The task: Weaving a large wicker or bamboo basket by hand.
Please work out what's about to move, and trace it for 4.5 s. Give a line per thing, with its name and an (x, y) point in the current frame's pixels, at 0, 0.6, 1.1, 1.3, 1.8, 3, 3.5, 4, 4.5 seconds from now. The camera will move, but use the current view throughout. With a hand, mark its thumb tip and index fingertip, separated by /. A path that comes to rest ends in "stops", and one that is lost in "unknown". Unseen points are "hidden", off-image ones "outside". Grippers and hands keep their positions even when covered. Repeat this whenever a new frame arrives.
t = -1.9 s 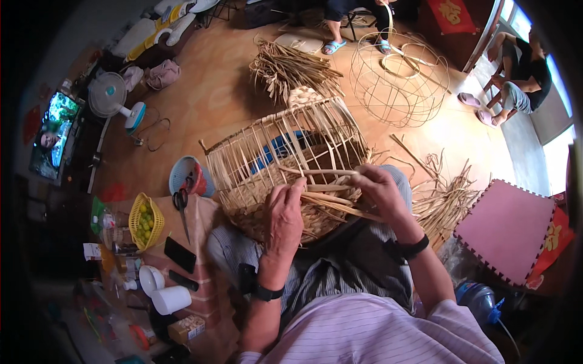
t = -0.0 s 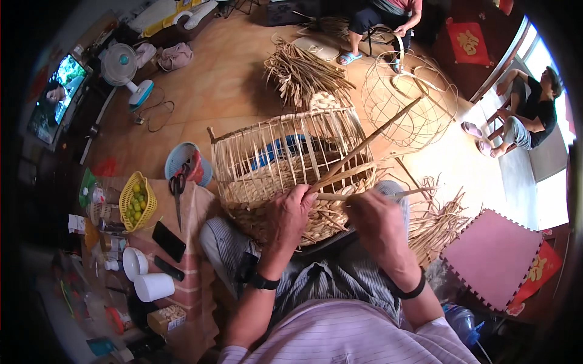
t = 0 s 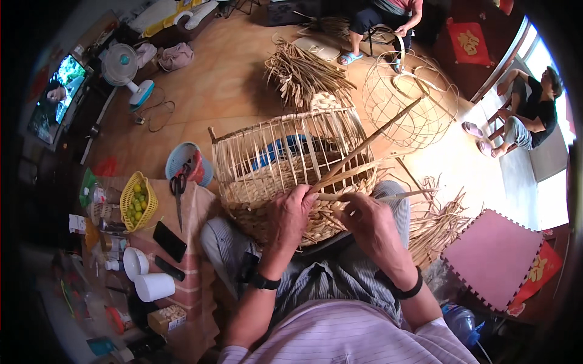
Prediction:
left hand: (316, 195)/(309, 190) (316, 191)/(307, 192) (313, 186)/(306, 194) (312, 186)/(307, 194) (313, 184)/(309, 190) (295, 195)/(298, 180) (311, 199)/(318, 185) (310, 187)/(312, 181) (308, 183)/(314, 180)
right hand: (345, 206)/(352, 198) (334, 129)/(333, 141) (303, 136)/(305, 137) (303, 135)/(307, 139) (311, 138)/(306, 126) (344, 195)/(351, 205) (365, 213)/(367, 229) (411, 199)/(397, 202) (445, 203)/(436, 204)

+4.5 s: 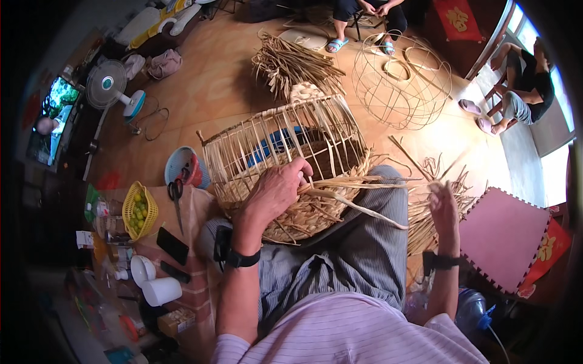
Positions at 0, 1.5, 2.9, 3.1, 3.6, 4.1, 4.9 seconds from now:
left hand: (300, 175)/(306, 171) (328, 203)/(313, 176) (332, 183)/(322, 188) (332, 180)/(322, 186) (333, 173)/(326, 183) (336, 170)/(327, 181) (288, 196)/(282, 201)
right hand: (447, 184)/(437, 186) (323, 165)/(308, 150) (335, 175)/(336, 163) (343, 175)/(346, 168) (361, 165)/(365, 170) (364, 138)/(366, 143) (322, 160)/(324, 164)

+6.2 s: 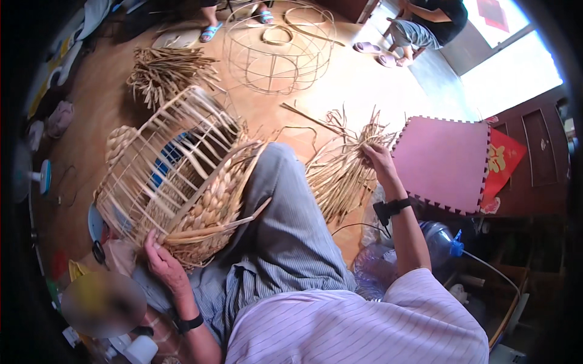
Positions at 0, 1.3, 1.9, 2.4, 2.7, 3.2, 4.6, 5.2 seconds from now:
single dried reed strip: hidden hidden (347, 199) (354, 180) (312, 189) (254, 212) (225, 192) (227, 183)
left hand: (156, 245)/(151, 230) (143, 255)/(136, 244) (144, 256)/(137, 244) (144, 253)/(140, 240) (231, 258)/(225, 239) (222, 254)/(222, 252) (169, 230)/(161, 212) (171, 236)/(169, 224)
right hand: (362, 145)/(358, 152) (334, 217)/(335, 218) (331, 216)/(330, 219) (339, 198)/(335, 201) (292, 216)/(284, 209) (231, 256)/(230, 253) (178, 220)/(178, 213) (189, 229)/(182, 219)

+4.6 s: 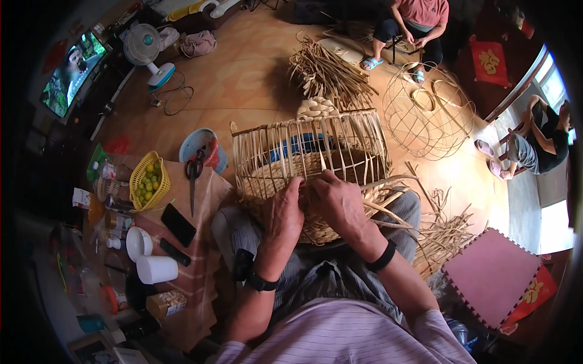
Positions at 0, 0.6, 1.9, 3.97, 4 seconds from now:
left hand: (294, 200)/(299, 182) (293, 206)/(301, 195) (307, 202)/(313, 193) (314, 205)/(309, 197) (314, 205)/(308, 196)
right hand: (313, 197)/(318, 193) (320, 211)/(320, 199) (341, 232)/(346, 220) (474, 201)/(441, 206) (487, 203)/(469, 202)

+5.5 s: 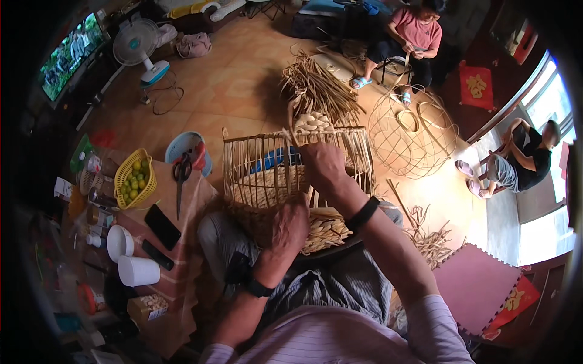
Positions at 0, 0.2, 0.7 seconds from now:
right hand: (308, 156)/(305, 155) (311, 163)/(309, 150) (331, 183)/(338, 180)

